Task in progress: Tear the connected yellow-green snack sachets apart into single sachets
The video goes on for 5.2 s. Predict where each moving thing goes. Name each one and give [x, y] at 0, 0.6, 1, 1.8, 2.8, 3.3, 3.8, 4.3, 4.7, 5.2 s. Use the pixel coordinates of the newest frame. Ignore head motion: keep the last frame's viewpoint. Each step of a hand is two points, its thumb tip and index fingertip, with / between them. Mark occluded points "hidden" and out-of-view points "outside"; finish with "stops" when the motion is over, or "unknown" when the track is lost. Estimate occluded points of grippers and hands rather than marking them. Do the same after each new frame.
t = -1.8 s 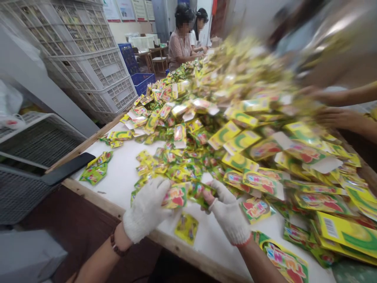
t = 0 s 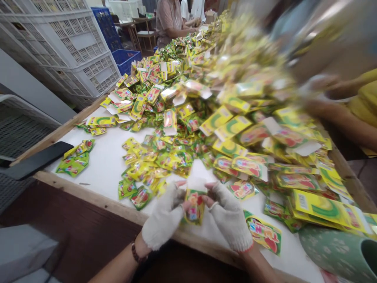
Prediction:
yellow-green snack carton: [194, 206] [197, 216] [197, 218] [216, 231] stops
yellow-green snack carton: [170, 121] [170, 121] [170, 121] [170, 121] [170, 121] [170, 121] [170, 121] [170, 121] [170, 119] [176, 148]
bunch of yellow-green sachets: hidden hidden hidden hidden [193, 185] [201, 177] [202, 175] [198, 178] [201, 180] [210, 174]
left hand: [190, 201]/[186, 184] [198, 199]/[197, 193] [197, 199]/[196, 204] [172, 192]/[176, 194] [171, 162]/[171, 161] [183, 153]/[179, 158] [185, 154]/[183, 158] [197, 178]/[190, 172] [169, 135]/[178, 125] [172, 152]/[176, 140]
right hand: [205, 194]/[206, 185] [206, 205]/[203, 197] [206, 202]/[202, 202] [229, 213]/[236, 218] [195, 184]/[194, 188] [202, 176]/[200, 173] [204, 174]/[200, 168] [200, 174]/[201, 170] [200, 178]/[197, 174] [212, 167]/[209, 166]

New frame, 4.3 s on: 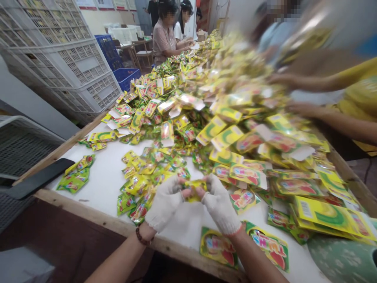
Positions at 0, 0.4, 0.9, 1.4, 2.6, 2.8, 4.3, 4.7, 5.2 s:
yellow-green snack carton: [167, 132] [167, 131] [174, 159] [179, 202] [183, 207] [188, 211] [181, 224] [182, 224] [185, 227]
bunch of yellow-green sachets: [195, 189] [198, 191] [207, 184] [199, 197] [189, 198] hidden hidden hidden hidden
left hand: [194, 190]/[188, 184] [166, 147]/[175, 137] [170, 163]/[173, 152] [177, 207]/[180, 194] [184, 208]/[183, 190] [185, 209]/[187, 196] [177, 208]/[173, 208] [179, 208]/[179, 206] [180, 208]/[183, 212]
right hand: [197, 185]/[198, 181] [198, 189]/[194, 186] [208, 177]/[207, 177] [195, 192]/[193, 191] [190, 207]/[200, 215] [194, 202]/[194, 206] [185, 210]/[178, 208] [187, 208]/[184, 204] [191, 211]/[189, 218]

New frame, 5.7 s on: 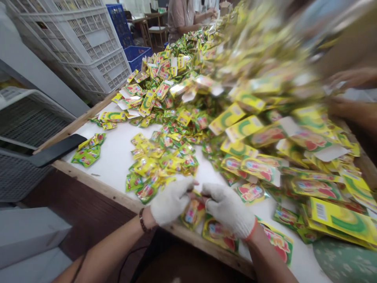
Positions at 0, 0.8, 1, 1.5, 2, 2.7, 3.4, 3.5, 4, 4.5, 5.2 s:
yellow-green snack carton: [233, 165] [233, 165] [233, 165] [233, 165] [233, 165] [214, 173] [207, 185] [208, 185] [209, 185] [205, 190] [205, 197]
bunch of yellow-green sachets: hidden [190, 166] [196, 169] [207, 179] [239, 171] [265, 171] [231, 185] [229, 185] hidden hidden hidden
left hand: [191, 191]/[198, 186] [169, 160]/[169, 163] [172, 163]/[172, 168] [204, 179]/[205, 176] [233, 162]/[232, 157] [218, 183]/[217, 166] [202, 191]/[213, 176] [203, 190]/[213, 175] [202, 188]/[211, 173] [209, 184]/[204, 173] [216, 202]/[218, 193]
right hand: [204, 197]/[207, 204] [202, 166]/[196, 163] [203, 174]/[198, 177] [211, 183]/[210, 175] [238, 174]/[237, 169] [263, 165]/[261, 161] [230, 181]/[227, 181] [229, 181]/[225, 180] [224, 191]/[222, 196] [220, 181]/[223, 174] [221, 183]/[225, 161]

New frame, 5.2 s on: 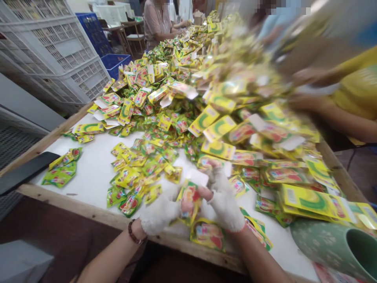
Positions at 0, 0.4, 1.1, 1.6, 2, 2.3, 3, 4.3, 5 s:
yellow-green snack carton: [188, 201] [189, 205] [189, 200] [189, 218] stops
yellow-green snack carton: [211, 164] [211, 164] [211, 164] [211, 164] [211, 164] [211, 164] [211, 164] [194, 189] [187, 181]
bunch of yellow-green sachets: hidden hidden hidden hidden [172, 173] [182, 178] [185, 188] [213, 181] [195, 172]
left hand: [195, 205]/[200, 195] [198, 209]/[200, 201] [201, 200]/[201, 194] [178, 192]/[181, 185] [147, 169]/[147, 166] [149, 169]/[150, 162] [185, 187]/[185, 187] [194, 195]/[195, 185] [182, 185]/[187, 171]
right hand: [198, 185]/[203, 163] [199, 189]/[188, 180] [199, 191]/[189, 176] [200, 178]/[197, 173] [177, 180]/[175, 167] [182, 176]/[183, 174] [190, 188]/[187, 189] [211, 173]/[214, 181] [197, 185]/[188, 182]

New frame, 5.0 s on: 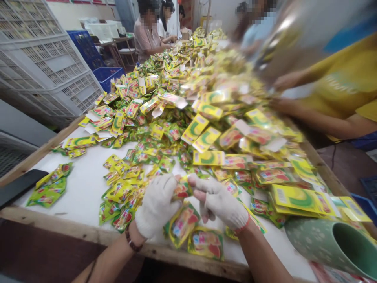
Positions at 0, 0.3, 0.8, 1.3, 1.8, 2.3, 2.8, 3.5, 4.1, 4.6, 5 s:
yellow-green snack carton: [181, 189] [181, 198] [181, 200] [181, 203] [181, 204] [179, 202] [182, 207] [181, 206] [201, 203] stops
bunch of yellow-green sachets: hidden hidden hidden hidden hidden hidden hidden hidden [198, 179] [196, 181] [181, 189]
left hand: [177, 194]/[181, 179] [186, 192]/[187, 189] [184, 196]/[178, 181] [189, 209]/[192, 189] [193, 214]/[194, 194] [193, 209]/[194, 193] [193, 216]/[195, 197] [190, 212]/[191, 192] [164, 182]/[168, 176] [160, 179]/[160, 181] [183, 199]/[185, 182]
right hand: [190, 193]/[182, 191] [189, 189]/[188, 192] [189, 188]/[188, 185] [190, 186]/[192, 174] [188, 188]/[179, 183] [188, 194]/[178, 182] [189, 190]/[181, 188] [188, 200]/[179, 190] [204, 180]/[202, 177] [195, 182]/[194, 179] [188, 190]/[188, 192]

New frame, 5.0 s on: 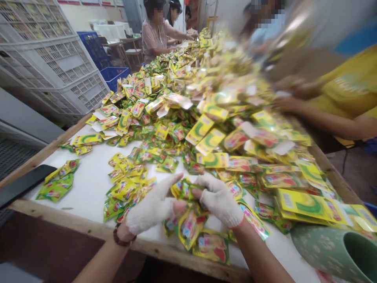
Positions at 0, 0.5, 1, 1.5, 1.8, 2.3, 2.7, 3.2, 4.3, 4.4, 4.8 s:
yellow-green snack carton: [213, 160] [213, 160] [213, 160] [217, 159] [208, 156] [181, 188] [179, 195] [183, 197] [182, 198] [183, 197] [184, 194]
bunch of yellow-green sachets: [186, 189] [189, 188] [199, 181] [239, 163] [229, 165] [199, 182] [195, 189] [197, 188] [196, 193] [197, 192] hidden
left hand: [188, 199]/[189, 183] [190, 189]/[185, 189] [172, 163]/[174, 162] [209, 163]/[212, 157] [205, 170]/[206, 167] [182, 193]/[181, 175] [175, 200]/[180, 184] [179, 203]/[184, 189] [175, 201]/[183, 181] [179, 201]/[185, 182] [178, 198]/[181, 177]
right hand: [192, 190]/[193, 193] [192, 186]/[197, 188] [197, 179]/[196, 176] [236, 162]/[235, 158] [227, 167]/[227, 159] [199, 176]/[199, 172] [196, 189]/[192, 187] [200, 182]/[200, 192] [197, 192]/[192, 191] [199, 191]/[193, 190] [196, 193]/[189, 190]

